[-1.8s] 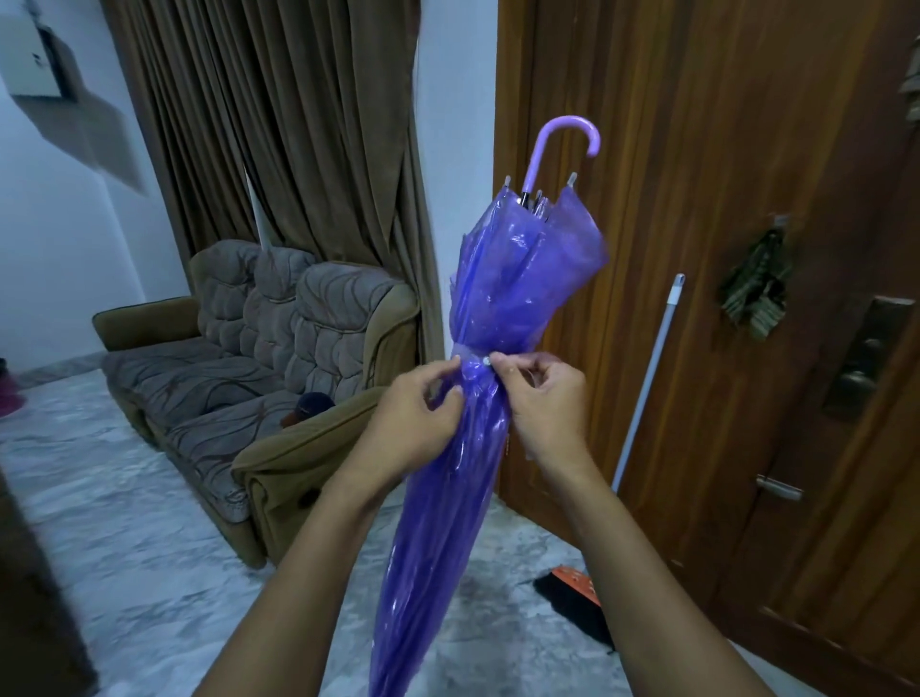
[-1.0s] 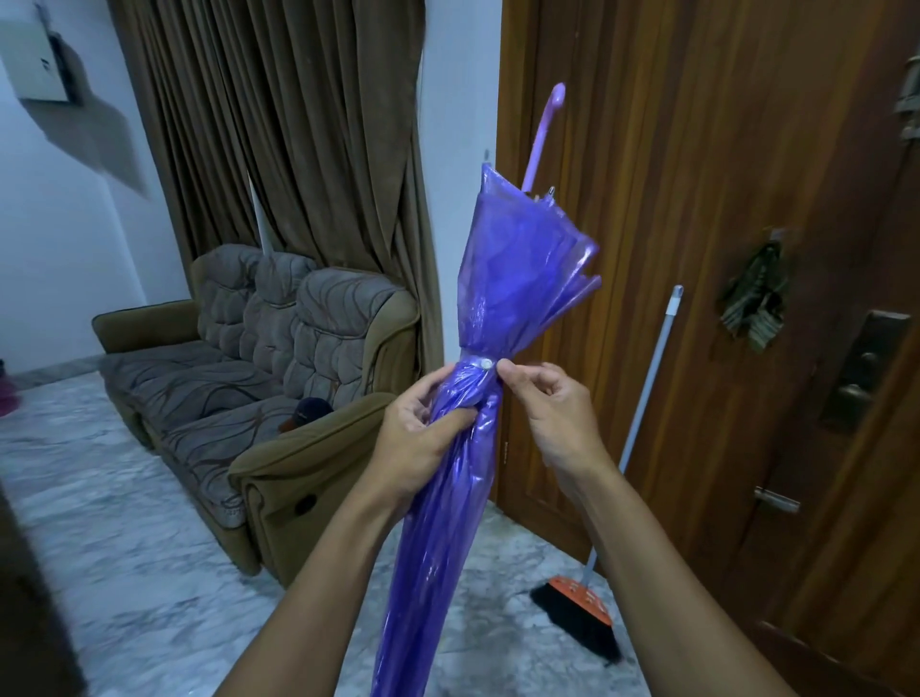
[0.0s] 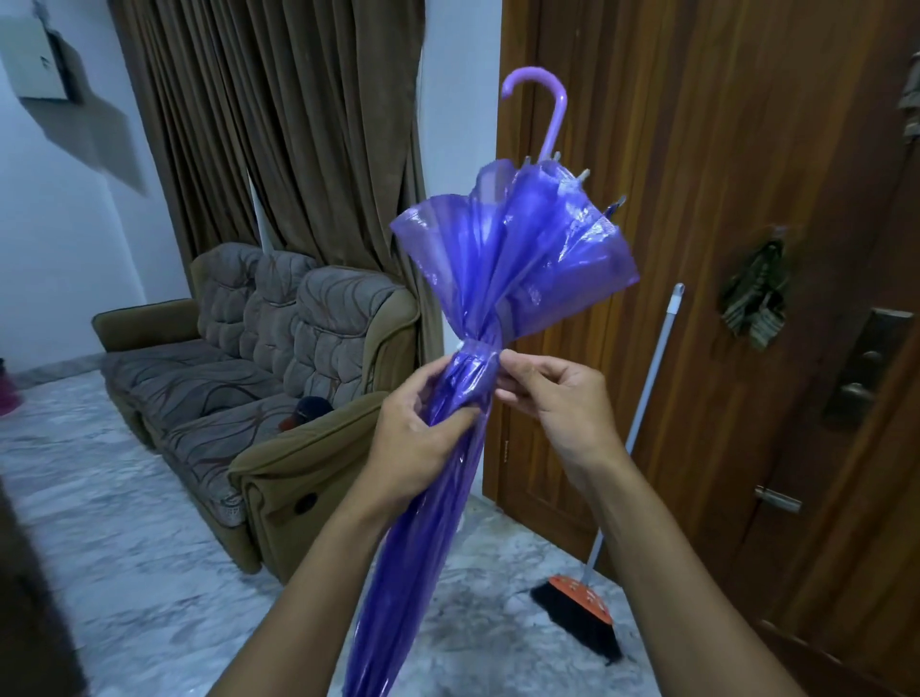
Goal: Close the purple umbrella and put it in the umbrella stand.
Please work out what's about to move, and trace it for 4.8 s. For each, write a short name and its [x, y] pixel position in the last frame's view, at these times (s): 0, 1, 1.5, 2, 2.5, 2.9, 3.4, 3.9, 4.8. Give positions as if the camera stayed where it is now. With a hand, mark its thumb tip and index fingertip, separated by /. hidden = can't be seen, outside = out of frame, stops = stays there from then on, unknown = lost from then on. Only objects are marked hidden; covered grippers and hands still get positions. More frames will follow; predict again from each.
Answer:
purple translucent umbrella: [467, 377] [475, 376] [464, 340] [471, 378] [480, 383] [487, 390] [483, 396] [479, 390] [528, 378]
left hand: [475, 412]/[463, 356] [504, 398]/[483, 353] [476, 375]/[477, 355] [478, 402]/[457, 347] [483, 406]/[460, 346] [484, 403]/[493, 371] [514, 413]/[493, 362] [490, 417]/[476, 368] [556, 420]/[534, 330]
right hand: [505, 358]/[498, 360] [502, 350]/[500, 346] [543, 354]/[535, 352] [500, 357]/[504, 343] [503, 366]/[503, 368] [513, 377]/[499, 379] [513, 366]/[506, 365] [506, 371]/[504, 370] [543, 363]/[540, 374]

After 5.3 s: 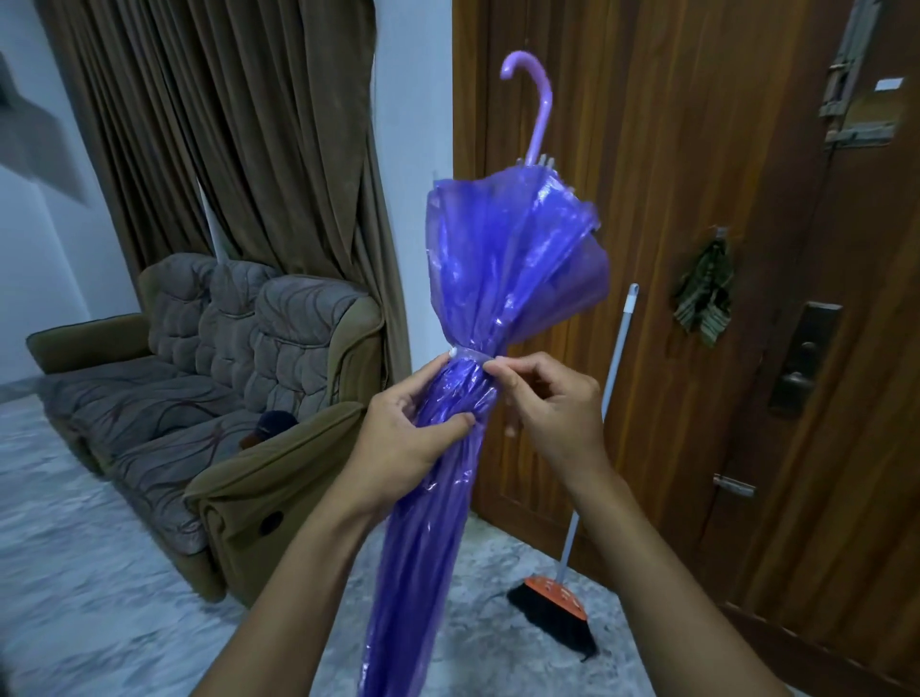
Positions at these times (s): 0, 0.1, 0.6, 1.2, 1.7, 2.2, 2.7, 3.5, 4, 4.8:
purple translucent umbrella: [457, 388] [458, 388] [451, 395] [451, 392] [453, 371] [420, 365] [420, 386] [424, 388] [426, 399] [432, 391]
left hand: [467, 425]/[452, 354] [466, 427]/[446, 359] [461, 430]/[437, 360] [467, 432]/[448, 372] [457, 410]/[434, 350] [439, 403]/[435, 357] [426, 416]/[443, 384] [444, 413]/[439, 357] [436, 422]/[450, 387] [429, 411]/[418, 354]
right hand: [495, 368]/[492, 368] [493, 368]/[491, 361] [486, 378]/[481, 380] [480, 377]/[467, 384] [480, 369]/[478, 378] [452, 375]/[436, 381] [445, 384]/[440, 380] [460, 374]/[451, 368] [448, 378]/[433, 377] [455, 370]/[430, 366]

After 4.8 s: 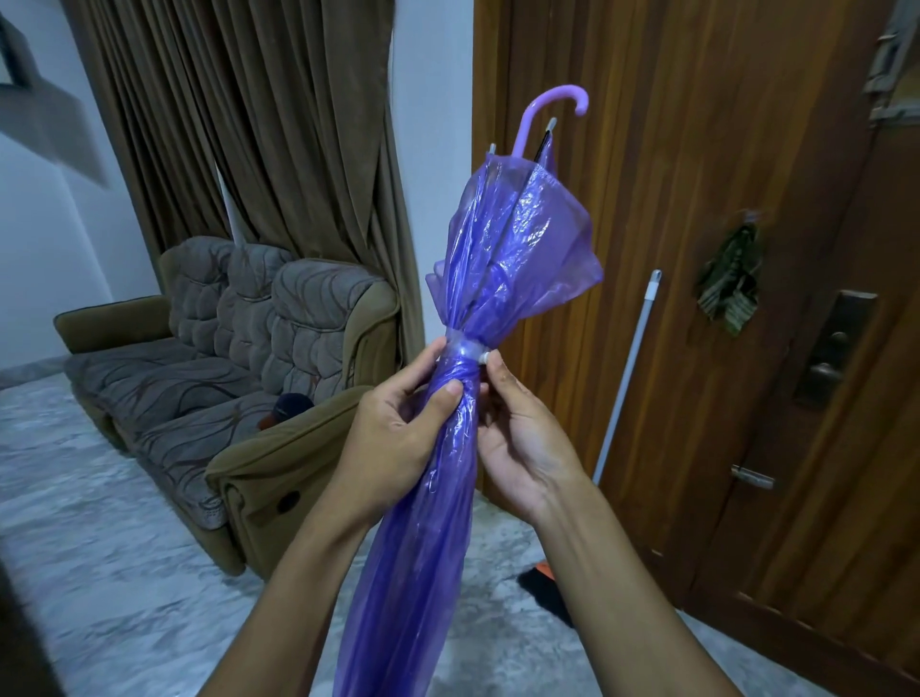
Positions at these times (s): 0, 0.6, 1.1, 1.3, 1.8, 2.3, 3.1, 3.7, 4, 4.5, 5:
purple translucent umbrella: [457, 374] [453, 355] [486, 353] [504, 351] [569, 385] [794, 451] outside outside outside outside outside
left hand: [454, 394]/[444, 336] [444, 371]/[447, 322] [478, 365]/[488, 329] [493, 366]/[508, 331] [557, 394]/[568, 353] [798, 502]/[788, 416] outside outside outside outside outside
right hand: [482, 353]/[455, 348] [468, 343]/[451, 337] [496, 336]/[515, 350] [513, 333]/[523, 338] [578, 366]/[593, 369] [812, 426]/[851, 430] outside outside outside outside outside

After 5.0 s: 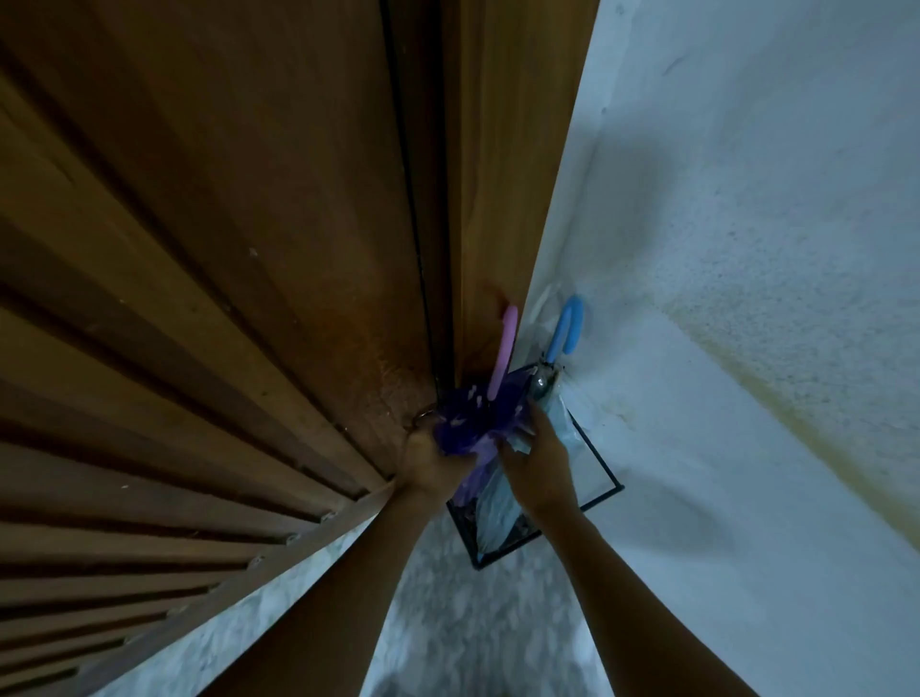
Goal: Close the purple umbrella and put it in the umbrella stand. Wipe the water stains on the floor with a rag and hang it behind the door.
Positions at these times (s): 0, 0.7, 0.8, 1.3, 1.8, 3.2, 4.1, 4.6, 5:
purple translucent umbrella: [479, 431] [463, 479] stops
green striped rag: hidden hidden hidden hidden hidden hidden outside [540, 621] [557, 560]
left hand: [473, 459]/[456, 424] outside unknown
right hand: [499, 440]/[511, 406] outside unknown

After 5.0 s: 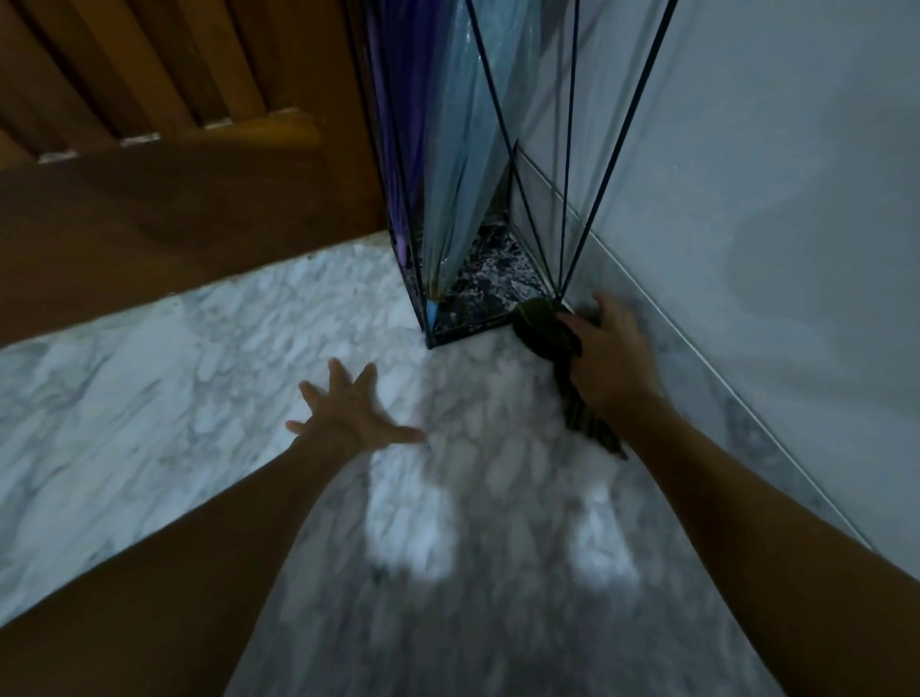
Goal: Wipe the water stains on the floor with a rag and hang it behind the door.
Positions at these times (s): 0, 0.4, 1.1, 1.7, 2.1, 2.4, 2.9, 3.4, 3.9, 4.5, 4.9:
green striped rag: [561, 362] [529, 366] [427, 394] [346, 336] [331, 269] [355, 360] [540, 346] [395, 405] outside hidden hidden
left hand: [433, 436]/[373, 366] [426, 435]/[373, 363] [386, 434]/[359, 374] [310, 428]/[271, 352] [312, 428]/[274, 348] [311, 428]/[273, 345] [390, 431]/[360, 381] [364, 405]/[355, 410] unknown
right hand: [575, 358]/[563, 316] [516, 388]/[514, 357] [427, 430]/[410, 399] [351, 352]/[341, 327] [337, 284]/[334, 257] [346, 391]/[346, 361] [543, 370]/[544, 336] [407, 419]/[402, 389] outside unknown

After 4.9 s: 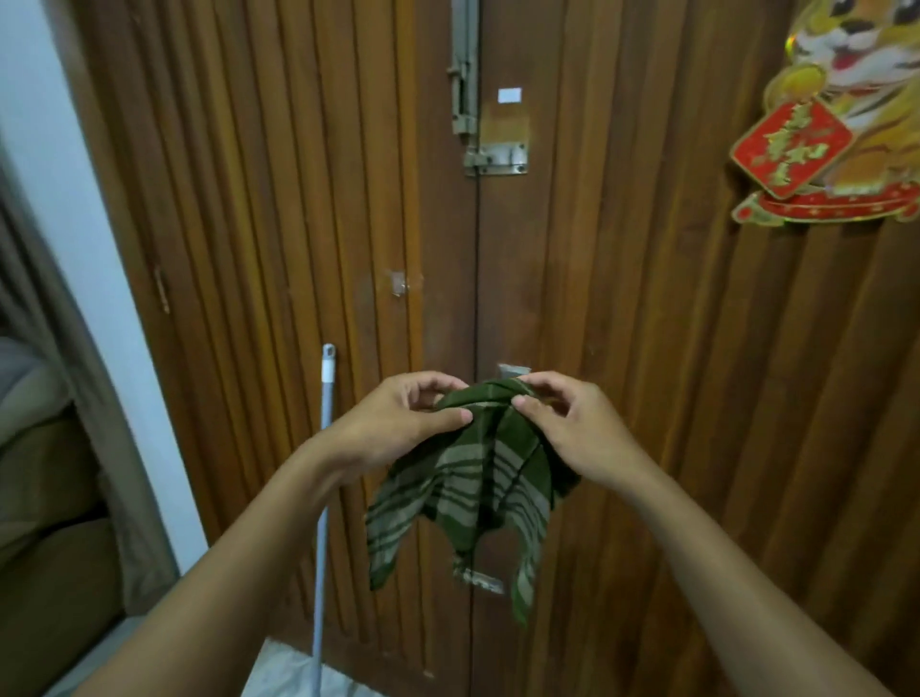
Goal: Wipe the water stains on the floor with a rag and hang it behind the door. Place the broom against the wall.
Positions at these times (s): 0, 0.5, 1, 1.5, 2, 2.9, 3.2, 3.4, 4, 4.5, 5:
green striped rag: [474, 467] [394, 361] [402, 345] [399, 346] [399, 346] [399, 346] [399, 346] hidden hidden hidden hidden
broom with gray handle and orange head: [321, 575] [321, 575] [321, 575] [321, 575] [343, 532] [402, 603] outside outside outside hidden hidden
left hand: [471, 412]/[477, 401] [382, 306]/[382, 305] [389, 303]/[391, 300] [341, 338]/[346, 338] [332, 428]/[335, 423] [375, 449]/[386, 438] [565, 573]/[594, 549] outside unknown
right hand: [515, 394]/[507, 387] [418, 307]/[401, 305] [408, 310]/[404, 296] [371, 352]/[374, 337] [320, 462]/[336, 450] [364, 506]/[374, 510] [523, 638]/[541, 623] outside unknown

